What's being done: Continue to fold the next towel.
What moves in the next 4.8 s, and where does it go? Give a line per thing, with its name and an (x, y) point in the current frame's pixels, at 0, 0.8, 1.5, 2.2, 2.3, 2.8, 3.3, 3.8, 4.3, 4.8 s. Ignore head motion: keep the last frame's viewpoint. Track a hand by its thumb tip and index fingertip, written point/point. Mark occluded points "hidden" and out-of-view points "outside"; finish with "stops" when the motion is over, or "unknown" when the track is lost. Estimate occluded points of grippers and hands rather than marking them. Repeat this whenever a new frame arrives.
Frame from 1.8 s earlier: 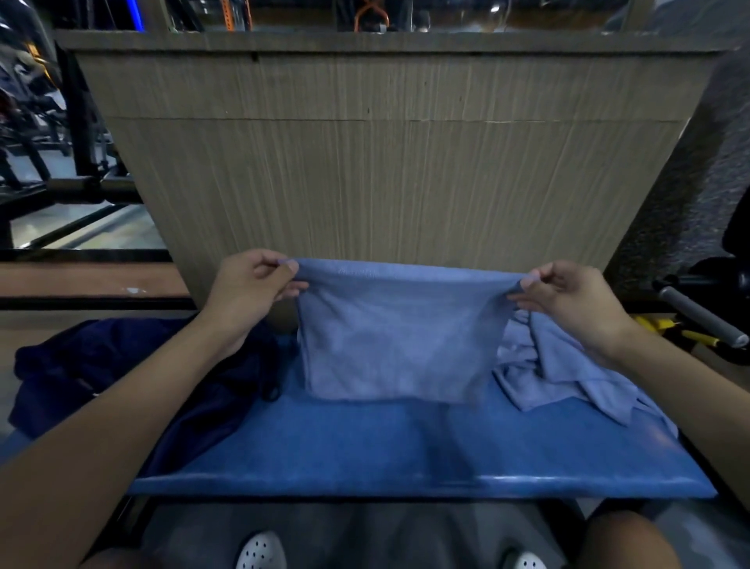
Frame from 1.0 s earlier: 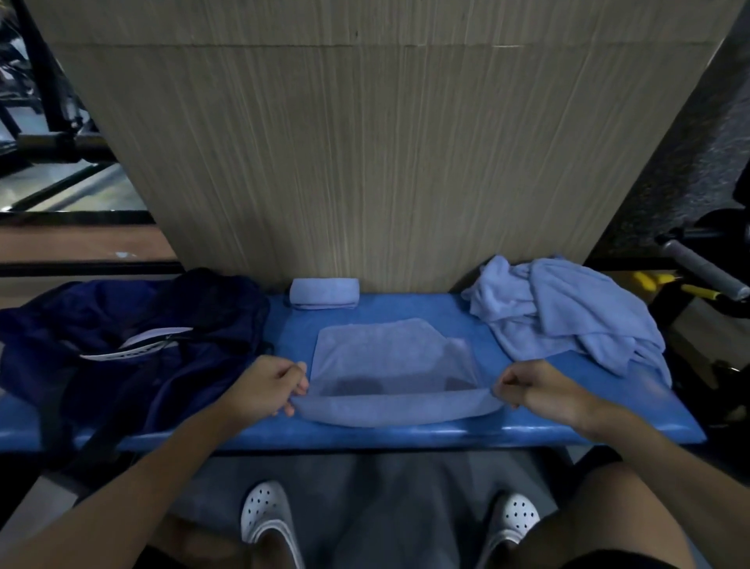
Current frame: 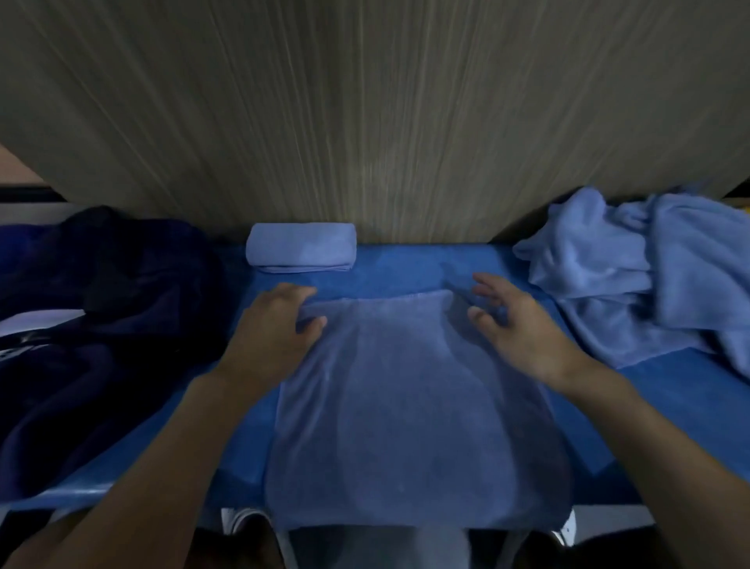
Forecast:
light blue towel: (416, 411) (416, 407) (417, 418) (415, 417) (416, 417) (426, 418) (552, 376) hidden hidden hidden
left hand: (319, 319)/(311, 295) (316, 304)/(315, 298) (314, 326)/(298, 341) (315, 322)/(301, 343) (312, 321)/(299, 342) (270, 299)/(276, 304) (101, 180)/(160, 203) unknown
right hand: (467, 311)/(469, 274) (488, 329)/(515, 327) (531, 346)/(536, 348) (510, 339)/(512, 340) (512, 333)/(515, 335) (587, 303)/(593, 312) outside unknown

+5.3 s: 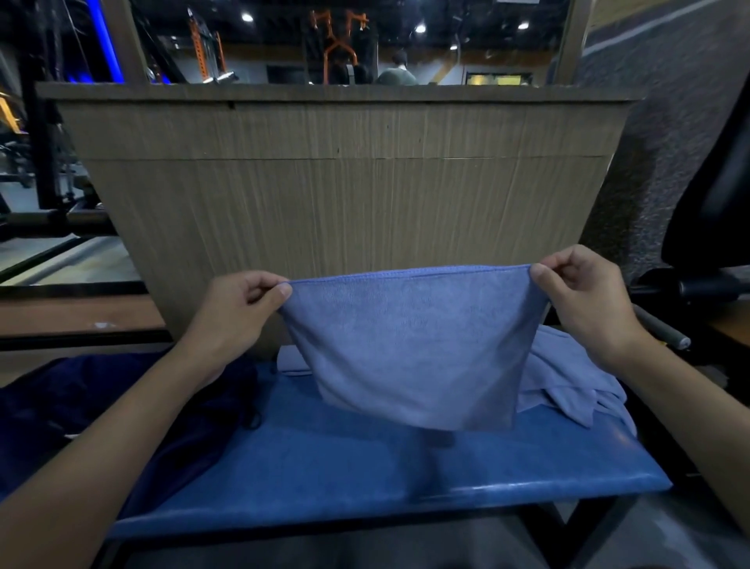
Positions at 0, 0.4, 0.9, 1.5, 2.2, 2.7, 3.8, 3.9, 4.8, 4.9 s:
light blue towel: (416, 346) (363, 393) (274, 408) (384, 343) (369, 335) (398, 334) (386, 327) (387, 323) (388, 441) (389, 438)
left hand: (286, 285)/(295, 286) (279, 287)/(288, 290) (299, 302)/(308, 305) (389, 228)/(392, 231) (318, 207)/(325, 210) (292, 240)/(298, 239) (283, 278)/(288, 277) (284, 296)/(290, 294) (302, 416)/(306, 422) (307, 403)/(310, 412)
right hand: (535, 262)/(539, 269) (552, 282)/(537, 286) (417, 365)/(415, 352) (375, 404)/(395, 377) (469, 348)/(470, 350) (514, 280)/(507, 292) (490, 283)/(485, 286) (489, 297)/(484, 297) (466, 413)/(468, 422) (461, 402)/(463, 414)

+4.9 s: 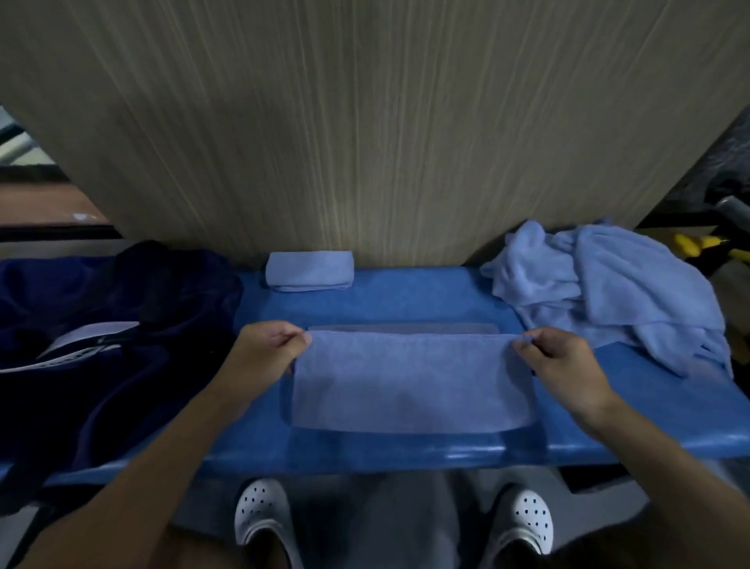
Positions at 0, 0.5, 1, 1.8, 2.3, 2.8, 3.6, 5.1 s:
light blue towel: (412, 379) (408, 375) (409, 372) (409, 372) (406, 377) (406, 378) (402, 377) (386, 407)
left hand: (303, 336)/(308, 348) (311, 322)/(314, 332) (320, 327)/(313, 315) (305, 372)/(301, 354) (369, 365)/(365, 329) (392, 394)/(390, 349) (364, 367)/(350, 348) (349, 328)/(332, 323)
right hand: (515, 340)/(518, 356) (494, 321)/(499, 336) (489, 335)/(502, 319) (510, 376)/(515, 354) (452, 362)/(452, 331) (432, 381)/(431, 349) (448, 364)/(455, 348) (415, 325)/(421, 312)

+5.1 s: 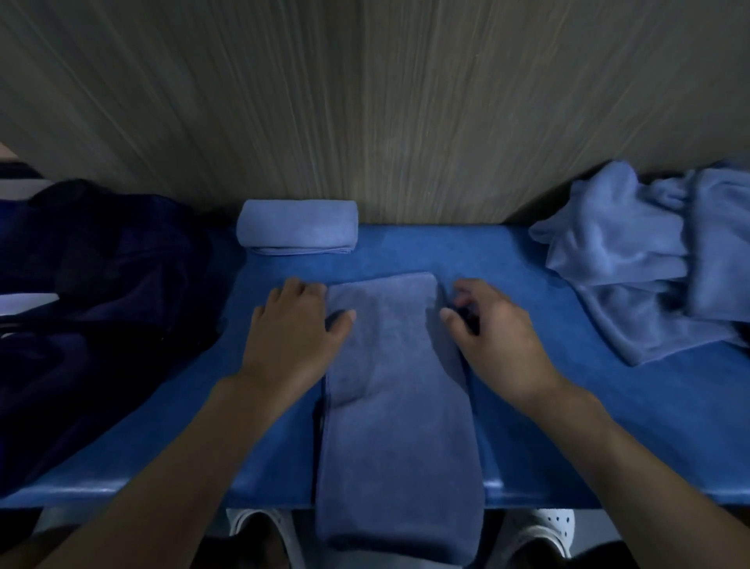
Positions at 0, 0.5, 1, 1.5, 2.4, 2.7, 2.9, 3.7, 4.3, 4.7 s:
light blue towel: (396, 411) (396, 397) (397, 394) (399, 393) (400, 413) (399, 415) (400, 416) (402, 393) (400, 410) (402, 405)
left hand: (349, 310)/(326, 301) (359, 291)/(328, 290) (356, 296)/(349, 288) (354, 295)/(359, 283) (343, 336)/(343, 333) (362, 324)/(345, 332) (364, 327)/(358, 287) (374, 336)/(372, 303) (377, 375)/(374, 320) (377, 378)/(374, 333)
right hand: (442, 310)/(449, 291) (426, 299)/(449, 302) (432, 299)/(434, 294) (435, 300)/(434, 285) (451, 338)/(439, 321) (447, 324)/(452, 335) (441, 334)/(448, 308) (435, 337)/(445, 307) (440, 365)/(431, 317) (436, 375)/(430, 324)

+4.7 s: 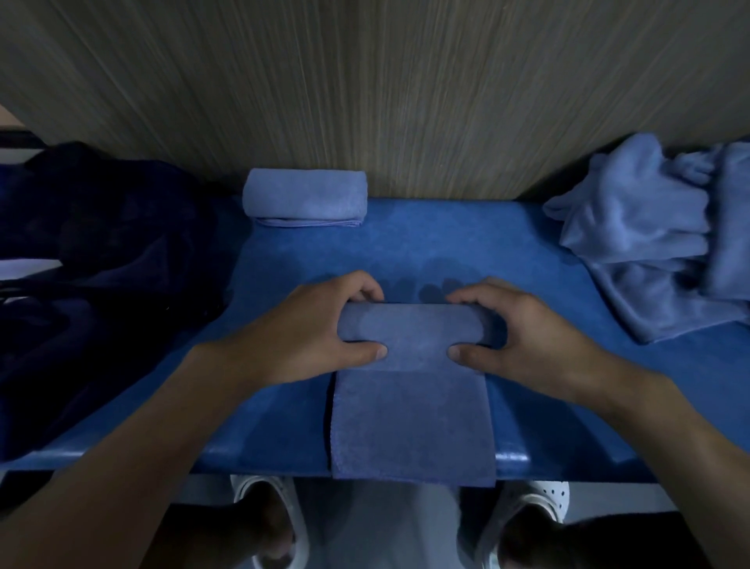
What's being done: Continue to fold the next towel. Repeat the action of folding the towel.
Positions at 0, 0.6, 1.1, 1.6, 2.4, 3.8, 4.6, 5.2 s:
light blue towel: (414, 378) (417, 363) (424, 375) (415, 331) (419, 197) (429, 198) stops
light blue towel: (729, 223) (729, 223) (729, 223) (729, 223) (729, 223) outside outside (435, 353)
left hand: (387, 351)/(385, 306) (389, 340)/(384, 346) (400, 405)/(415, 330) (397, 351)/(401, 287) (374, 222)/(371, 189) outside unknown
right hand: (447, 350)/(442, 298) (459, 333)/(475, 349) (456, 395)/(443, 321) (437, 363)/(431, 298) (441, 211)/(460, 171) outside unknown

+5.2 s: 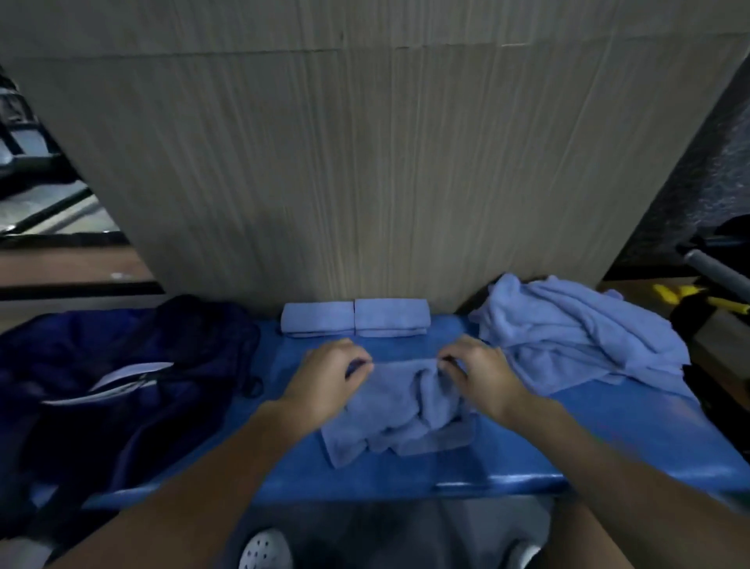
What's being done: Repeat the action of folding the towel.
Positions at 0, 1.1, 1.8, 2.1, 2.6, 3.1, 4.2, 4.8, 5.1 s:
light blue towel: (398, 408) (383, 400) (391, 344) (393, 408) (394, 411) (390, 375) (388, 331) (383, 343) (388, 340)
left hand: (368, 364)/(370, 370) (310, 350)/(318, 347) (271, 291)/(278, 285) (293, 409)/(297, 414) (328, 376)/(301, 392) (303, 304)/(306, 320) (224, 189)/(230, 207) (243, 257)/(243, 223) (231, 258)/(232, 243)
right hand: (443, 360)/(441, 371) (446, 387)/(436, 373) (497, 280)/(497, 274) (485, 393)/(473, 393) (474, 376)/(472, 364) (491, 328)/(488, 319) (558, 219)/(552, 223) (532, 261)/(524, 235) (544, 246)/(547, 267)

